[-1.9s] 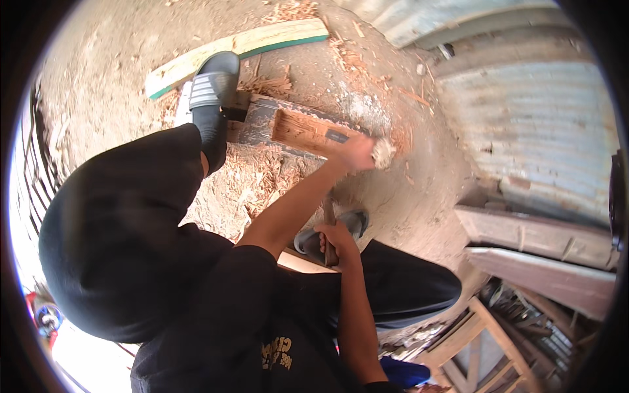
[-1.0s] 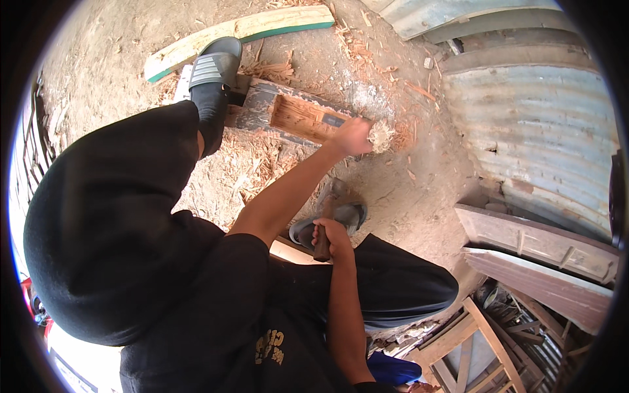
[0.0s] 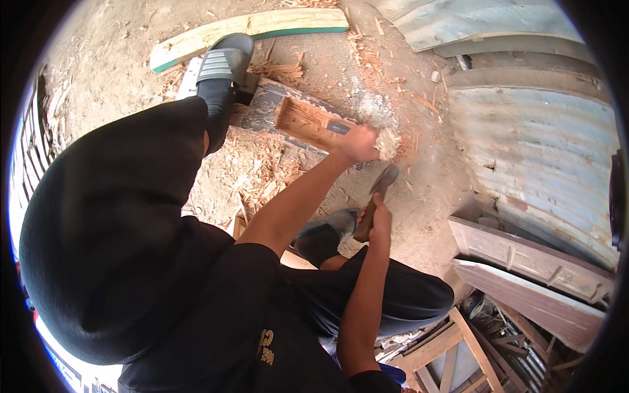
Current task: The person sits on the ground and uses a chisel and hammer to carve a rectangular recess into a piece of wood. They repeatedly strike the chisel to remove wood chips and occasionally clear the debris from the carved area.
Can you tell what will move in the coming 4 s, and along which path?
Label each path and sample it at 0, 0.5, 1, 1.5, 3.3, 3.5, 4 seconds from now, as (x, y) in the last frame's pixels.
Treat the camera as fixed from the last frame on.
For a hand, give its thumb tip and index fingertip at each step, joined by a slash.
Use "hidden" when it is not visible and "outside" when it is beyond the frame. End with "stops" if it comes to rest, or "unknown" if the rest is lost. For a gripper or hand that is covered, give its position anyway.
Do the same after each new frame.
chisel with frayed wooden handle: (360, 137) (358, 137) (359, 138) (362, 133) (359, 139) (343, 160) (361, 137)
heavy hammer with wooden handle: (376, 199) (359, 198) (369, 203) (458, 188) (406, 197) (437, 220) (416, 215)
left hand: (373, 150)/(379, 131) (370, 150)/(378, 133) (374, 151)/(380, 134) (376, 143)/(378, 131) (376, 149)/(377, 141) (363, 175)/(369, 165) (376, 153)/(384, 129)
right hand: (375, 193)/(369, 203) (360, 198)/(355, 201) (365, 194)/(363, 200) (439, 174)/(440, 176) (389, 204)/(391, 202) (421, 225)/(421, 222) (405, 222)/(404, 221)

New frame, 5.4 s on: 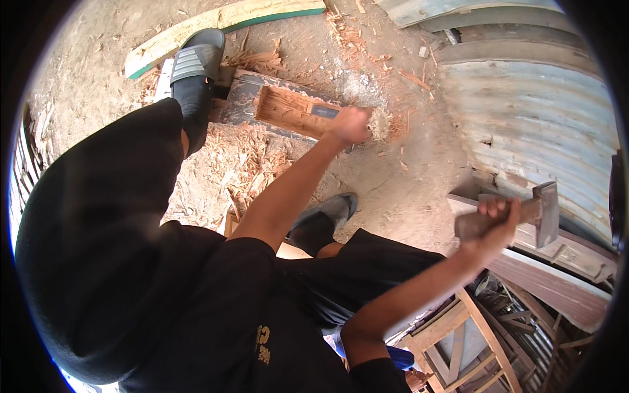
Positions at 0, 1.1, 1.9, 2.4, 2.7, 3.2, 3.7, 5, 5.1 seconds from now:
chisel with frayed wooden handle: (347, 118) (346, 117) (344, 117) (351, 106) (350, 110) (346, 113) stops
heavy hammer with wooden handle: (516, 214) (396, 175) (376, 185) (369, 184) (369, 187) (375, 187) (391, 192) (389, 175) (394, 182)
left hand: (364, 131)/(369, 112) (364, 126)/(365, 117) (363, 126)/(366, 114) (372, 108)/(367, 99) (365, 117)/(363, 107) (362, 121)/(361, 111) stops
right hand: (504, 195)/(494, 194) (383, 179)/(382, 183) (363, 183)/(364, 188) (359, 183)/(360, 187) (360, 185)/(360, 188) (365, 186)/(365, 190) (382, 192)/(381, 197) (368, 176)/(366, 182) (380, 183)/(378, 189)

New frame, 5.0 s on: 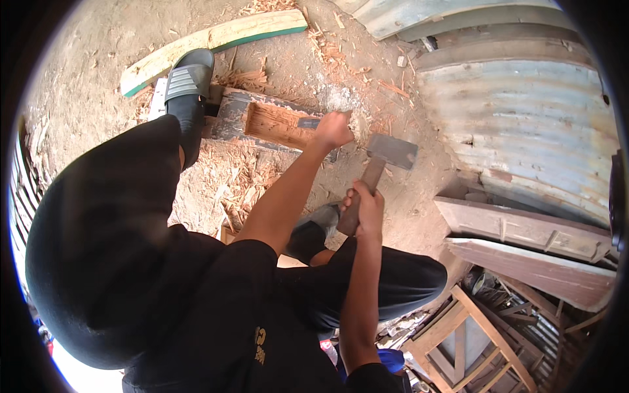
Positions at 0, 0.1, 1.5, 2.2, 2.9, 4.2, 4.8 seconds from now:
heavy hammer with wooden handle: (372, 177) (378, 182) (369, 189) (367, 186) (379, 169) (441, 193) (367, 193)
left hand: (347, 131)/(349, 119) (346, 131)/(348, 119) (358, 139)/(361, 120) (350, 136)/(351, 121) (348, 133)/(350, 123) (348, 134)/(351, 123) (350, 127)/(350, 118)
right hand: (353, 178)/(351, 184) (364, 184)/(363, 190) (355, 189)/(354, 193) (354, 188)/(354, 192) (384, 172)/(376, 178) (421, 179)/(410, 178) (356, 189)/(356, 193)

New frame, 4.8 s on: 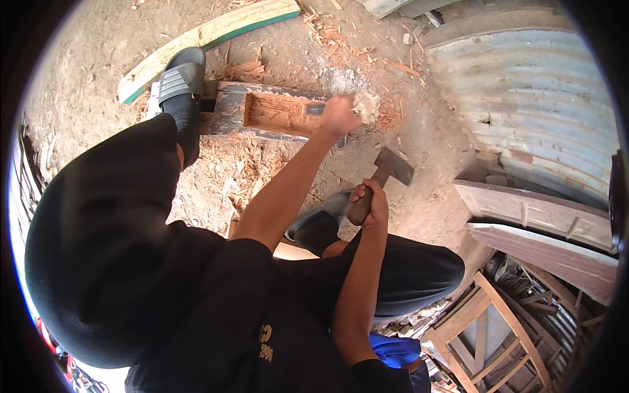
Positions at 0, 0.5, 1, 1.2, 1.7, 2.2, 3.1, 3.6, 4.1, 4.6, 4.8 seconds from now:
heavy hammer with wooden handle: (378, 182) (372, 177) (403, 181) (498, 202) (391, 149) (489, 180) (374, 162) (357, 189) (355, 183) (362, 181) (362, 180)
left hand: (356, 112)/(356, 104) (354, 115)/(354, 107) (355, 119)/(355, 105) (352, 115)/(350, 105) (355, 114)/(355, 102) (356, 116)/(356, 104) (350, 115)/(350, 106) (357, 126)/(360, 115) (355, 123)/(356, 113) stops
right hand: (366, 178)/(366, 182) (361, 177)/(361, 181) (394, 183)/(391, 186) (494, 191)/(487, 195) (374, 155)/(372, 161) (456, 160)/(447, 164) (351, 171)/(350, 176) (345, 187)/(347, 192) (343, 182)/(344, 187) (351, 182)/(351, 187) (351, 181)/(351, 185)

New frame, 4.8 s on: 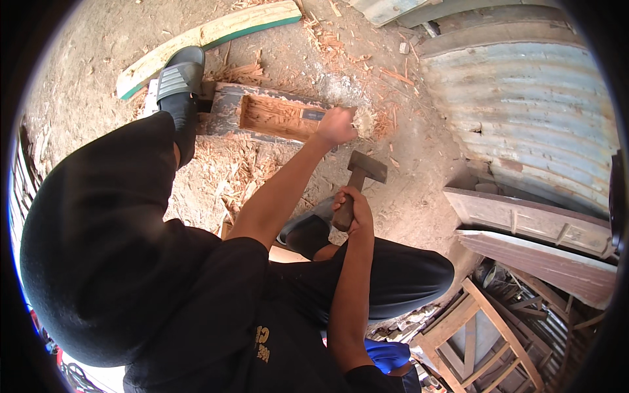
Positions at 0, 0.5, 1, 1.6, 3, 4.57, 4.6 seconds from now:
heavy hammer with wooden handle: (355, 186) (369, 186) (468, 179) (532, 229) (356, 188) (511, 203) (485, 195)
right hand: (343, 186)/(344, 191) (359, 188)/(358, 191) (427, 175)/(427, 175) (527, 203)/(511, 208) (342, 186)/(344, 191) (501, 190)/(492, 192) (465, 182)/(458, 185)

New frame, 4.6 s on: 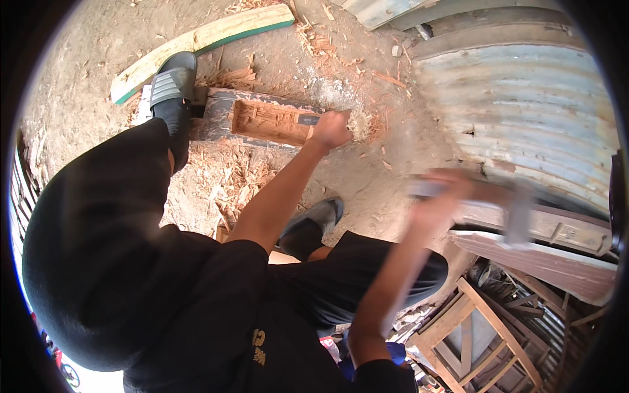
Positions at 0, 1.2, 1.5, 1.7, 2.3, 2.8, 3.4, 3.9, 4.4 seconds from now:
heavy hammer with wooden handle: (477, 195) (455, 192) (491, 206) (364, 164) (348, 189) (344, 186) (352, 186) (483, 196) (501, 204)
right hand: (457, 182)/(450, 184) (440, 194)/(436, 197) (460, 185)/(453, 189) (343, 176)/(343, 179) (336, 189)/(339, 194) (333, 185)/(336, 189) (342, 187)/(342, 191) (452, 177)/(439, 180) (488, 199)/(478, 202)

